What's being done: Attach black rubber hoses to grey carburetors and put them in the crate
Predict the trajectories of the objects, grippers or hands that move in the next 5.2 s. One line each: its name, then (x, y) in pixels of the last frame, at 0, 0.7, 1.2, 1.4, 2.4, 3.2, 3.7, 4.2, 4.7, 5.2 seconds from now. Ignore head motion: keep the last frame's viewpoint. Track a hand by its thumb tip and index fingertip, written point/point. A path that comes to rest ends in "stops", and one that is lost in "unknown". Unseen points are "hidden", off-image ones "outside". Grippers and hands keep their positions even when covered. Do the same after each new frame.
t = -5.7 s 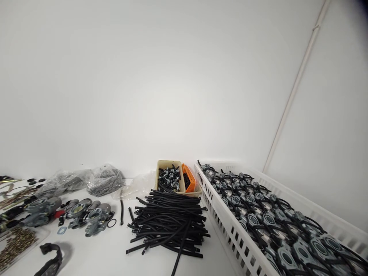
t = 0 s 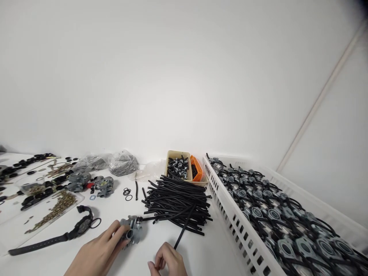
grey carburetor: (133, 229) (137, 238) (137, 236) (137, 234) (154, 171) (148, 174) (148, 174) (149, 174) (151, 173) (154, 174)
metal cap with black rubber elbow: hidden hidden (187, 159) (191, 155) (183, 170) (171, 177) (170, 181) (171, 181) (171, 181) (174, 178)
left hand: (122, 238)/(128, 230) (140, 245)/(145, 224) (135, 246)/(141, 217) (138, 245)/(141, 217) (162, 180)/(158, 162) (153, 182)/(151, 162) (154, 182)/(151, 163) (155, 180)/(152, 165) stops
right hand: (156, 266)/(157, 267) (177, 166)/(178, 165) (183, 158)/(184, 157) (188, 154)/(190, 151) (182, 183)/(179, 163) (171, 181)/(167, 176) (166, 184)/(166, 180) (162, 184)/(162, 176) (164, 183)/(162, 175) (162, 180)/(166, 177)

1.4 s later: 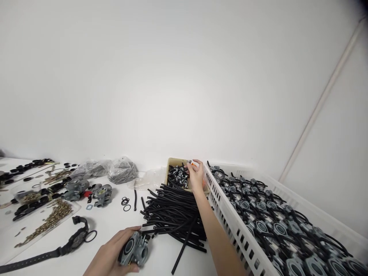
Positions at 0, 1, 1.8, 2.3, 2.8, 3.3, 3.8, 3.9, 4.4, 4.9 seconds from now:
grey carburetor: (135, 250) (156, 181) (149, 184) (149, 184) (150, 184) (152, 184) (155, 184) (156, 185) (166, 183) (165, 185)
metal cap with black rubber elbow: (191, 163) (186, 181) (172, 189) (171, 193) (173, 192) (173, 192) (176, 189) (177, 189) (187, 175) (183, 177)
left hand: (134, 263)/(139, 230) (164, 191)/(159, 172) (154, 193)/(152, 172) (154, 193)/(152, 173) (156, 191)/(153, 175) (157, 193)/(154, 174) (158, 192)/(156, 175) (160, 191)/(158, 175) (177, 192)/(165, 177) (179, 193)/(165, 183)
right hand: (189, 163)/(191, 160) (184, 196)/(181, 173) (172, 193)/(169, 187) (167, 196)/(168, 191) (163, 195)/(164, 187) (166, 194)/(164, 186) (164, 191)/(167, 187) (167, 187)/(171, 191) (184, 179)/(174, 172) (176, 184)/(177, 169)

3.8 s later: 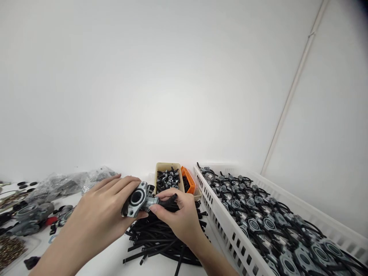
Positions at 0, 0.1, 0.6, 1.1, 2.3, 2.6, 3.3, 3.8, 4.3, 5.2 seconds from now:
grey carburetor: (140, 199) (141, 200) (153, 197) (152, 199) (154, 203) (153, 202) (155, 202) (153, 201) (155, 202) (152, 198)
metal cap with black rubber elbow: (166, 202) (168, 201) (178, 185) (174, 187) (179, 190) (179, 189) (182, 197) (178, 185) (182, 190) (168, 173)
left hand: (144, 208)/(141, 188) (147, 207)/(143, 187) (167, 206)/(152, 189) (170, 207)/(152, 196) (170, 214)/(156, 202) (171, 212)/(157, 198) (172, 213)/(159, 198) (172, 211)/(157, 198) (175, 212)/(159, 199) (169, 203)/(161, 188)
right hand: (151, 207)/(156, 201) (155, 201)/(160, 205) (175, 191)/(162, 183) (165, 199)/(166, 178) (163, 207)/(164, 195) (168, 211)/(166, 190) (162, 202)/(162, 189) (170, 202)/(169, 191) (169, 203)/(168, 193) (183, 184)/(174, 171)

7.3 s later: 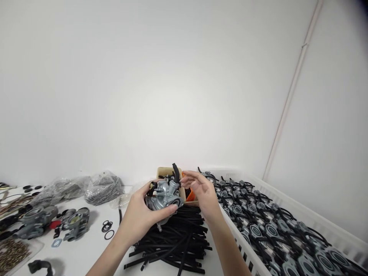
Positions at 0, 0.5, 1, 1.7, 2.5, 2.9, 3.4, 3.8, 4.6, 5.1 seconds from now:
grey carburetor: (163, 196) (169, 219) (157, 196) (105, 171) (129, 179) (135, 181) (135, 181) (139, 185) (137, 188) (144, 189)
metal cap with black rubber elbow: (176, 173) (186, 187) (159, 162) (89, 148) (126, 148) (135, 151) (135, 151) (142, 153) (146, 156) (154, 159)
long black rubber hose: hidden hidden hidden hidden (183, 183) (190, 197) (193, 200) (194, 217) (192, 233) (185, 240)
left hand: (176, 203)/(167, 182) (170, 206)/(167, 196) (153, 179)/(161, 181) (81, 169)/(103, 160) (116, 167)/(120, 159) (123, 170)/(126, 161) (123, 170)/(126, 162) (128, 174)/(129, 164) (130, 178)/(128, 165) (140, 182)/(136, 168)
right hand: (189, 181)/(182, 173) (186, 186)/(183, 184) (192, 174)/(188, 168) (164, 198)/(162, 197) (185, 178)/(180, 181) (171, 188)/(169, 193) (170, 191)/(168, 196) (161, 198)/(162, 203) (158, 202)/(164, 213) (162, 203)/(163, 214)

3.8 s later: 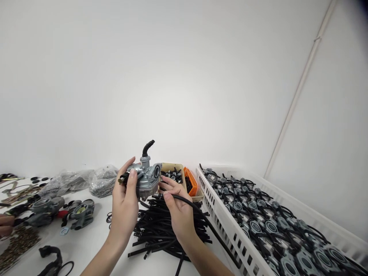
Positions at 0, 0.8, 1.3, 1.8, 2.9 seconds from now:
grey carburetor: (144, 179) (144, 183) (150, 183) (151, 185) (153, 185)
metal cap with black rubber elbow: (147, 149) (152, 151) (160, 155) (160, 155) (155, 151)
long black rubber hose: (198, 212) (196, 227) (190, 234) (192, 238) (207, 186)
left hand: (134, 169)/(134, 159) (136, 173)/(134, 160) (146, 177)/(142, 163) (146, 180)/(140, 165) (142, 170)/(145, 163)
right hand: (166, 193)/(167, 198) (163, 197)/(169, 207) (166, 197)/(167, 208) (166, 200)/(166, 208) (178, 190)/(183, 185)

